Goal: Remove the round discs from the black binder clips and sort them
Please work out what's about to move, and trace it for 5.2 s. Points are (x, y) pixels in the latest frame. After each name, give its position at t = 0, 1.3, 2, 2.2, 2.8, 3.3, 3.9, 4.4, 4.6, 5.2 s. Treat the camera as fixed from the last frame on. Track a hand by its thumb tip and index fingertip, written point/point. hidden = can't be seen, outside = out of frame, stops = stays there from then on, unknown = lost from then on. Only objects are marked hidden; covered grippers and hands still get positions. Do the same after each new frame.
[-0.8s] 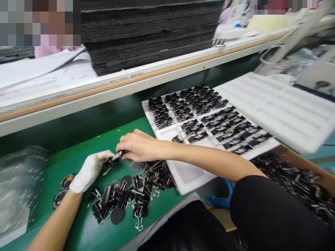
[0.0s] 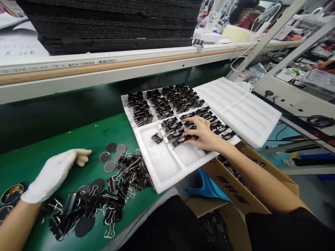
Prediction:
round watch case: (13, 194) (54, 174) (91, 151) (91, 151) (94, 151) (90, 153) (86, 154) (82, 154) stops
dark round disc: (121, 149) (119, 151) (90, 151) (89, 151) (93, 151) (90, 153) (86, 153) (82, 154) stops
black binder clip: hidden hidden hidden hidden (119, 163) (113, 160) (100, 158) (106, 137) (102, 132) (92, 144)
black binder clip: hidden hidden hidden hidden hidden (133, 163) (118, 163) (127, 154) stops
left hand: (77, 152)/(89, 153) (57, 179)/(54, 169) (89, 157)/(89, 136) (95, 157)/(91, 137) (99, 155)/(96, 143) (97, 155)/(94, 144) (89, 155)/(96, 149) (105, 179)/(114, 167) (94, 155)/(87, 143) (92, 155)/(83, 147)
right hand: (185, 140)/(183, 138) (122, 151)/(119, 151) (96, 152)/(91, 152) (97, 150)/(91, 151) (122, 158)/(126, 158) (113, 154)/(123, 154) (99, 166)/(101, 150) (102, 134)/(114, 130) (95, 131)/(109, 124) (85, 143)/(84, 136)

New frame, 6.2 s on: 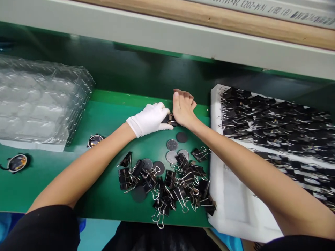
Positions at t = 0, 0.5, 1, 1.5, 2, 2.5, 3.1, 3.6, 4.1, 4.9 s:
round watch case: (165, 119) (164, 121) (170, 126) (165, 120) (166, 119) (172, 119) (171, 126) (248, 144) outside hidden
dark round disc: (165, 119) (163, 120) (172, 127) (166, 120) (167, 119) (172, 119) (171, 125) (248, 144) outside hidden
black binder clip: (172, 120) (170, 120) (165, 120) (157, 116) (158, 118) (163, 118) (160, 122) (219, 133) (304, 215) hidden
black binder clip: (198, 154) (198, 154) (199, 149) (179, 121) (177, 121) (178, 121) (175, 126) (241, 138) hidden hidden
left hand: (171, 127)/(164, 116) (171, 129)/(158, 116) (166, 138)/(165, 115) (162, 125)/(160, 112) (163, 125)/(160, 113) (170, 127)/(165, 115) (163, 103)/(160, 118) (173, 111)/(174, 127) (178, 121)/(178, 124) (182, 124)/(177, 128)
right hand: (176, 94)/(172, 91) (181, 89)/(175, 89) (210, 150)/(204, 152) (181, 119)/(183, 121) (171, 89)/(169, 87) (182, 91)/(179, 87) (180, 123)/(176, 113) (239, 145)/(229, 137) outside/(311, 216) (245, 169)/(241, 166)

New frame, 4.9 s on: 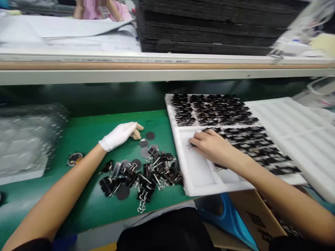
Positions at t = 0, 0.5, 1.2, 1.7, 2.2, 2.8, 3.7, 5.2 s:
round watch case: (75, 159) (75, 159) (113, 142) (127, 134) (127, 134) (127, 134) (123, 135) (127, 132)
dark round disc: (150, 136) (150, 136) (149, 137) (130, 133) (130, 134) (129, 134) (125, 135) (128, 133)
black binder clip: (194, 143) (185, 146) (171, 151) (171, 151) (171, 151) (169, 149) (138, 129) (137, 131)
left hand: (138, 124)/(141, 130) (113, 138)/(114, 130) (119, 145)/(117, 130) (133, 139)/(132, 123) (133, 139)/(131, 124) (133, 138)/(132, 126) (131, 141)/(124, 132) (132, 138)/(129, 129)

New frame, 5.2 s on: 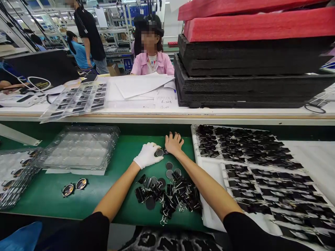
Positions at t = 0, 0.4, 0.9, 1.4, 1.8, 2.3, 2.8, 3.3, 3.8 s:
round watch case: (159, 152) (160, 152) (161, 151) (162, 151) (162, 150) (162, 152) (168, 154) (165, 150) (165, 149)
dark round disc: (159, 152) (160, 152) (161, 151) (162, 151) (162, 150) (162, 152) (168, 154) (165, 150) (165, 149)
black binder clip: (166, 151) (167, 151) (166, 151) (167, 151) (167, 150) (166, 150) (163, 152) (160, 149) (160, 149)
black binder clip: hidden hidden hidden hidden hidden (176, 175) (174, 175) (179, 149) (174, 151)
right hand: (168, 135)/(170, 132) (168, 135)/(169, 132) (169, 136)/(170, 133) (169, 136)/(171, 134) (170, 136)/(171, 134) (173, 133)/(173, 132) (171, 180)/(171, 173) (178, 155)/(173, 149) (175, 132)/(175, 133)

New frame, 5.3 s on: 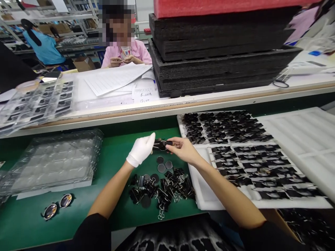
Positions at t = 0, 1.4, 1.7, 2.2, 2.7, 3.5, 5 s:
round watch case: (162, 145) (256, 188) (264, 190) (263, 191) (263, 191) (263, 191) hidden
dark round disc: (162, 145) (256, 188) (264, 190) (263, 191) (263, 191) (263, 191) hidden
black binder clip: (157, 145) (240, 187) hidden hidden hidden hidden hidden
black binder clip: (168, 145) (256, 187) (264, 188) (264, 190) (264, 190) (264, 190) hidden
left hand: (154, 133)/(151, 150) (247, 197)/(232, 185) (254, 199)/(235, 186) (246, 197)/(234, 174) (244, 178)/(234, 176) (243, 178)/(233, 176) (57, 208)/(41, 205)
right hand: (164, 146)/(165, 143) (252, 194)/(275, 200) (256, 193)/(273, 198) (255, 193)/(256, 191) (252, 194)/(257, 191) (253, 195)/(258, 193) (185, 185)/(184, 174)

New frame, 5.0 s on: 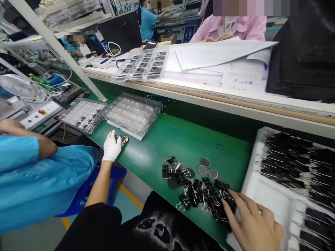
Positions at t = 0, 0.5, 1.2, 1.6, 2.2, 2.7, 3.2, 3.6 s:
round watch case: (125, 140) (162, 149) (195, 144) (195, 145) (198, 148) stops
gray round disc: (205, 162) (205, 162) (204, 158) (216, 152) (202, 149) (201, 148) stops
black binder clip: hidden hidden hidden hidden hidden hidden (221, 180) (226, 159)
left hand: (121, 138)/(115, 131) (165, 155)/(164, 145) (196, 155)/(197, 143) (196, 154)/(199, 143) (200, 155)/(207, 143) (199, 154)/(207, 142) (198, 153)/(199, 145) (198, 153)/(201, 143)
right hand: (226, 203)/(229, 192) (226, 192)/(221, 188) (202, 160)/(207, 152) (214, 154)/(214, 149) (206, 154)/(202, 151) (221, 159)/(220, 157) (219, 176)/(217, 178) (231, 162)/(224, 160)

